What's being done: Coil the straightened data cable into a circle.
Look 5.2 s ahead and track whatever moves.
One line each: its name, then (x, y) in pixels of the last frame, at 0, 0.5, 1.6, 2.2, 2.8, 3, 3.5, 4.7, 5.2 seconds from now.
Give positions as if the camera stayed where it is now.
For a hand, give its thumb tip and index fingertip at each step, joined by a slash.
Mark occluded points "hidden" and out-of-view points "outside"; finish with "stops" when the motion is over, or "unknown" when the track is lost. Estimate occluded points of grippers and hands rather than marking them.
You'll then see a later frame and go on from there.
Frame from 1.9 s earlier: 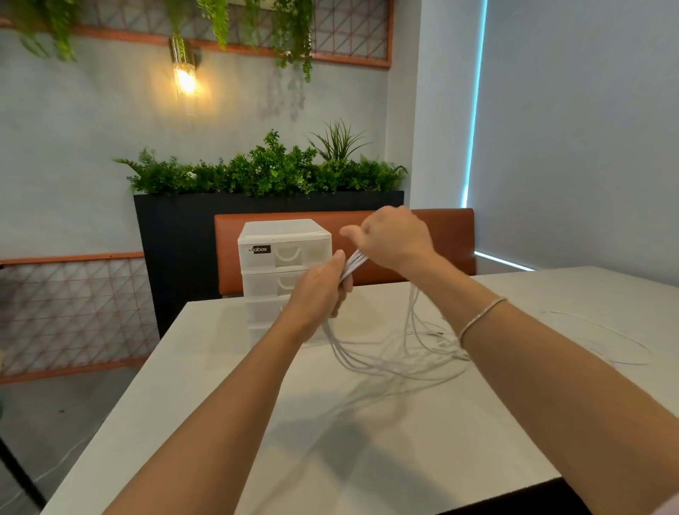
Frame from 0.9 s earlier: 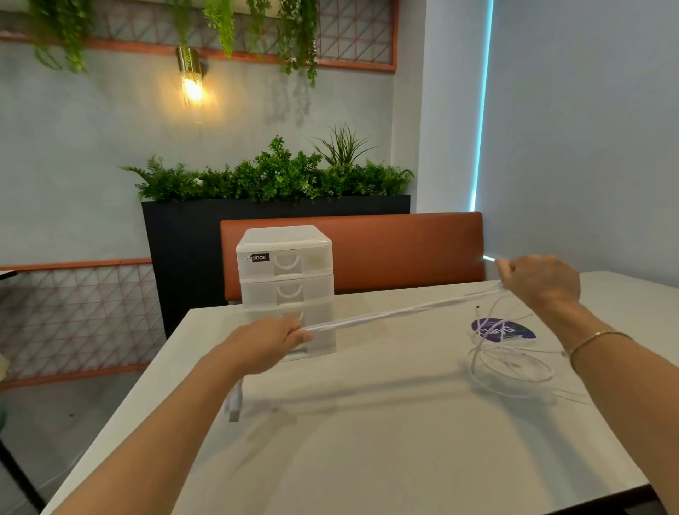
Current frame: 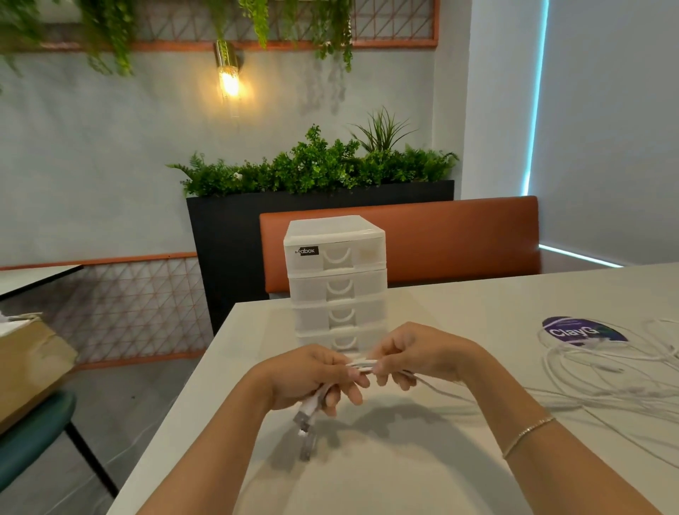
bunch of white data cables: (451, 393) (401, 341) (452, 359) (417, 315) (408, 348) (411, 346) (428, 344) (450, 280) (467, 273)
left hand: (359, 368)/(368, 384) (326, 347)/(340, 358) (305, 330)/(319, 346) (314, 349)/(327, 354) (302, 400)/(310, 401) (309, 405)/(312, 403) (311, 417)/(315, 400) (377, 313)/(377, 339) (354, 343)/(361, 373)
right hand: (368, 369)/(369, 378) (426, 349)/(421, 356) (475, 305)/(469, 298) (425, 294)/(437, 322) (424, 338)/(435, 348) (430, 338)/(444, 344) (441, 336)/(459, 346) (455, 242)/(486, 274) (517, 213)/(528, 240)

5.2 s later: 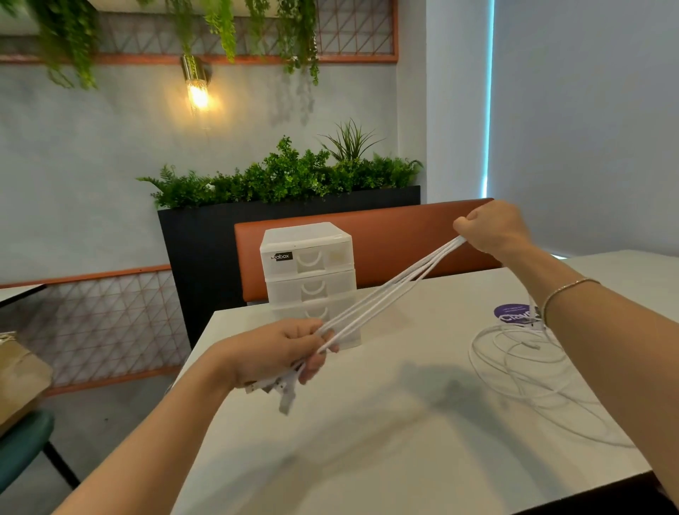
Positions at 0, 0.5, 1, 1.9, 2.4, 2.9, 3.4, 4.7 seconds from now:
bunch of white data cables: (419, 269) (417, 300) (412, 307) (409, 362) (400, 359) (416, 347) (402, 323) (442, 314)
left hand: (327, 333)/(333, 357) (306, 350)/(309, 369) (276, 346)/(284, 364) (281, 330)/(302, 341) (266, 311)/(304, 330) (269, 309)/(274, 342) (265, 322)/(266, 352) (435, 301)/(434, 316)
right hand: (461, 217)/(470, 239) (462, 254)/(473, 276) (476, 255)/(492, 271) (299, 322)/(308, 348) (298, 320)/(310, 340) (328, 310)/(353, 339) (420, 293)/(442, 315) (432, 290)/(459, 315)

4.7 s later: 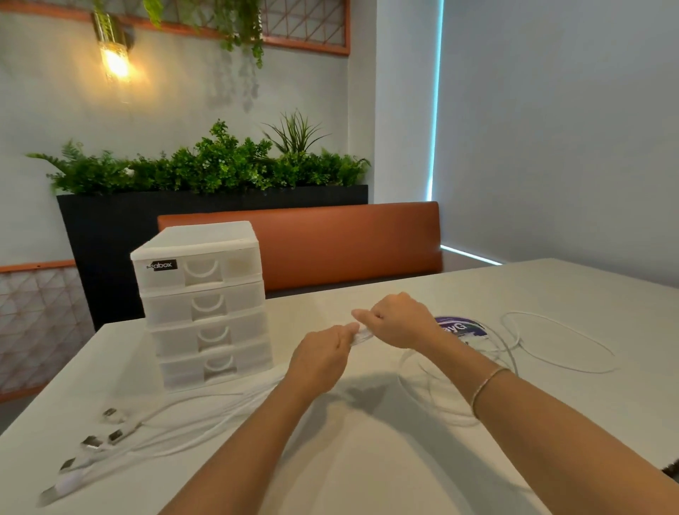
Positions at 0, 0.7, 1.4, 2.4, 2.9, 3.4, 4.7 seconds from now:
bunch of white data cables: (361, 334) (401, 323) (393, 335) (392, 338) (397, 339) (385, 349) (366, 342)
left hand: (353, 320)/(354, 336) (317, 326)/(309, 340) (326, 330)/(320, 344) (345, 339)/(345, 340) (341, 342)/(334, 354) (335, 333)/(332, 347) (332, 331)/(326, 343)
right hand: (352, 307)/(379, 336) (510, 319)/(531, 312) (534, 248)/(533, 235) (441, 303)/(466, 319) (527, 267)/(548, 275) (425, 351)/(421, 351) (390, 345)/(382, 344)

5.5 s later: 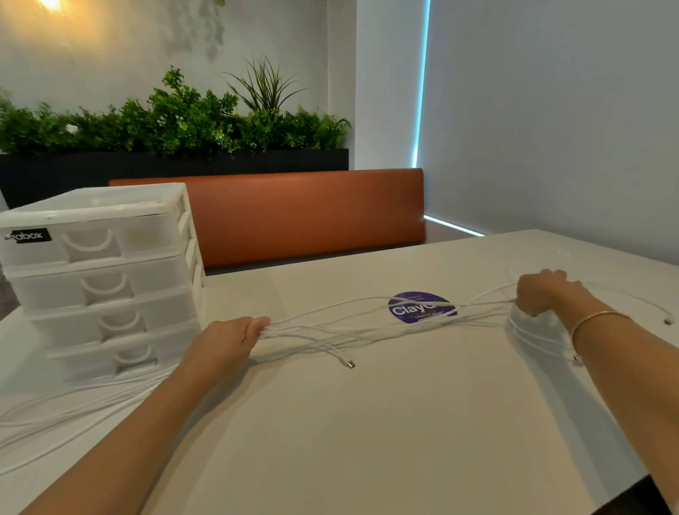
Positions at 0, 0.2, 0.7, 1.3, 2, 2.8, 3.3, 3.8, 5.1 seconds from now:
bunch of white data cables: (345, 330) (342, 333) (367, 332) (263, 353) (241, 386) (125, 355) (115, 353) (122, 347) (117, 356)
left hand: (263, 313)/(262, 332) (266, 314)/(263, 335) (273, 314)/(271, 336) (101, 386)/(62, 421) (81, 371)/(66, 418) (110, 363)/(129, 369) (119, 351)/(142, 344) (129, 357)/(145, 351) (123, 357)/(142, 348)
right hand: (528, 304)/(530, 292) (439, 287)/(437, 286) (271, 298)/(298, 322) (331, 300)/(351, 324) (76, 343)/(125, 390) (133, 326)/(164, 323) (108, 450)/(103, 378) (101, 411)/(120, 379) (93, 469)/(118, 387)

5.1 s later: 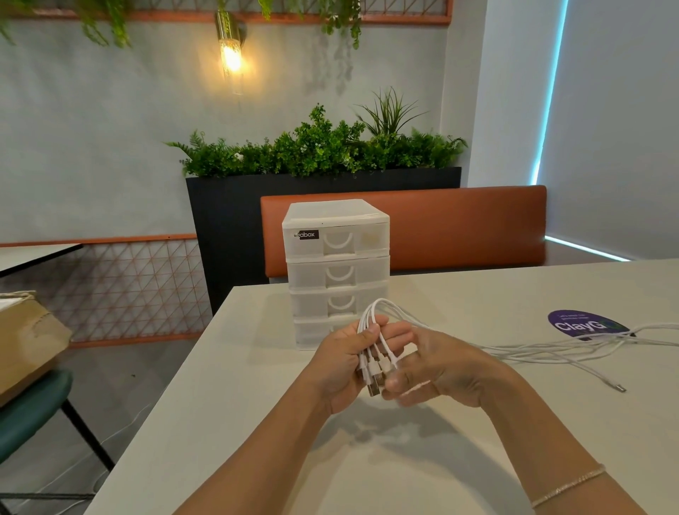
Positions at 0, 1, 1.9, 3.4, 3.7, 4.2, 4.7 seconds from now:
bunch of white data cables: (378, 324) (378, 333) (408, 316) (359, 326) (361, 337) (403, 333) (392, 316)
left hand: (379, 326)/(394, 321) (389, 331)/(404, 327) (408, 359)/(428, 356) (375, 315)/(401, 269) (358, 318)/(375, 272) (398, 317)/(387, 274) (391, 309)/(437, 333)
right hand: (382, 398)/(371, 347) (386, 301)/(395, 261) (390, 253)/(431, 269) (378, 336)/(382, 363) (396, 351)/(401, 361) (425, 284)/(451, 310) (390, 235)/(420, 271)

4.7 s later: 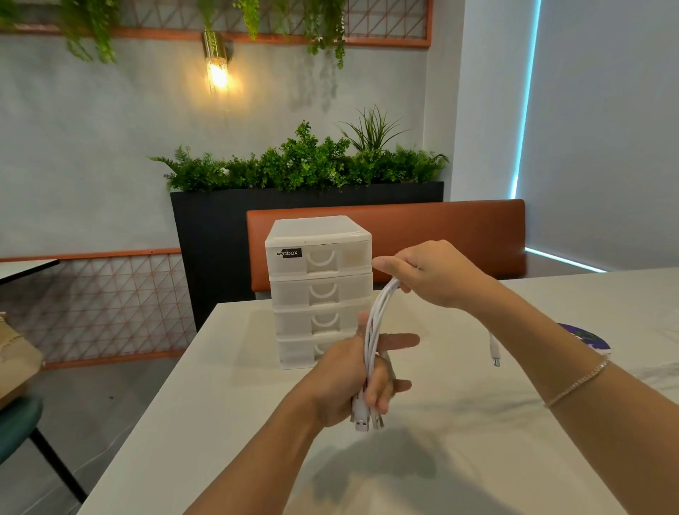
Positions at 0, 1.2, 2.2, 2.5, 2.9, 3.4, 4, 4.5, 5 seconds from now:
bunch of white data cables: (373, 334) (352, 366) (333, 366) (339, 373) (349, 370) (358, 376) (358, 388) (346, 373) (346, 366)
left hand: (373, 327)/(418, 350) (356, 315)/(343, 367) (334, 311)/(317, 361) (347, 312)/(351, 355) (383, 340)/(397, 340) (371, 331)/(396, 373) (391, 350)/(395, 394) (348, 311)/(403, 336) (331, 302)/(377, 305)
right hand: (370, 255)/(400, 290) (345, 314)/(346, 318) (333, 300)/(313, 327) (343, 336)/(342, 353) (345, 336)/(336, 351) (355, 329)/(332, 343) (330, 311)/(373, 333) (359, 360)/(359, 365) (359, 393)/(338, 372)

